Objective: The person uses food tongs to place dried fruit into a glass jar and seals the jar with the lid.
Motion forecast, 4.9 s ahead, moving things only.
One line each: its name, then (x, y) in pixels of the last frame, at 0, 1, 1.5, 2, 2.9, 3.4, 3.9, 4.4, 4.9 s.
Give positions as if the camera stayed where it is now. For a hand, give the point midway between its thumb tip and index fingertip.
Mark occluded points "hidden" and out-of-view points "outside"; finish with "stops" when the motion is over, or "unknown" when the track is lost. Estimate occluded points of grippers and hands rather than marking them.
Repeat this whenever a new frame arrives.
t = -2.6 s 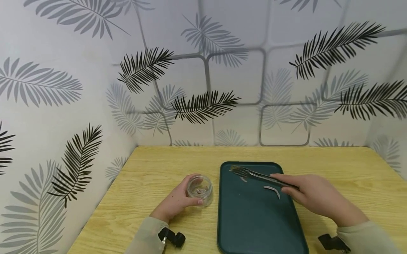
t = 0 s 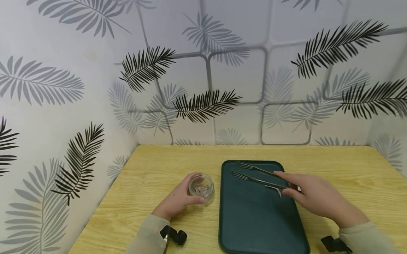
metal food tongs: (272, 179) (304, 192) (302, 191) (296, 189) (263, 181) (246, 181) (237, 183) (244, 178) (293, 175)
dried fruit strip: (275, 188) (276, 188) (276, 188) (268, 184) (234, 178) (217, 180) (208, 182) hidden hidden
right hand: (272, 178) (304, 191) (301, 192) (294, 188) (264, 180) (248, 179) (240, 180) (247, 176) (290, 173)

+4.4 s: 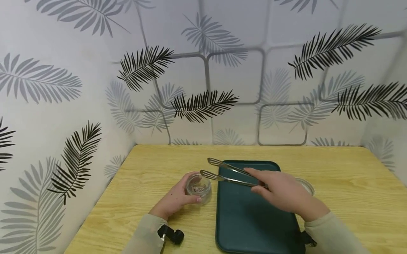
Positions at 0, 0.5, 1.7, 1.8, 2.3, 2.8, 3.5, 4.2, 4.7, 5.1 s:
metal food tongs: (242, 177) (293, 174) (337, 189) (338, 190) (345, 191) stops
white round jar lid: (304, 187) (304, 187) (304, 187) (304, 187) (304, 187) (300, 188) (302, 182) (293, 186) (294, 191) (294, 189)
right hand: (244, 176) (286, 173) (330, 184) (330, 188) (312, 185) (304, 182) (297, 172) (285, 175) (285, 179) (283, 179)

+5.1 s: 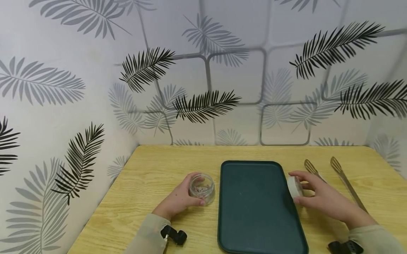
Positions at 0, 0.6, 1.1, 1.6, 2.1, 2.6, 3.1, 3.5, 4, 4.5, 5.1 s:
white round jar lid: (295, 189) (262, 185) (225, 183) (211, 187) (211, 187) (210, 184) (211, 187) (209, 185) (210, 187) stops
right hand: (285, 179) (253, 178) (219, 176) (208, 180) (207, 182) (206, 176) (206, 181) (205, 178) (206, 179) stops

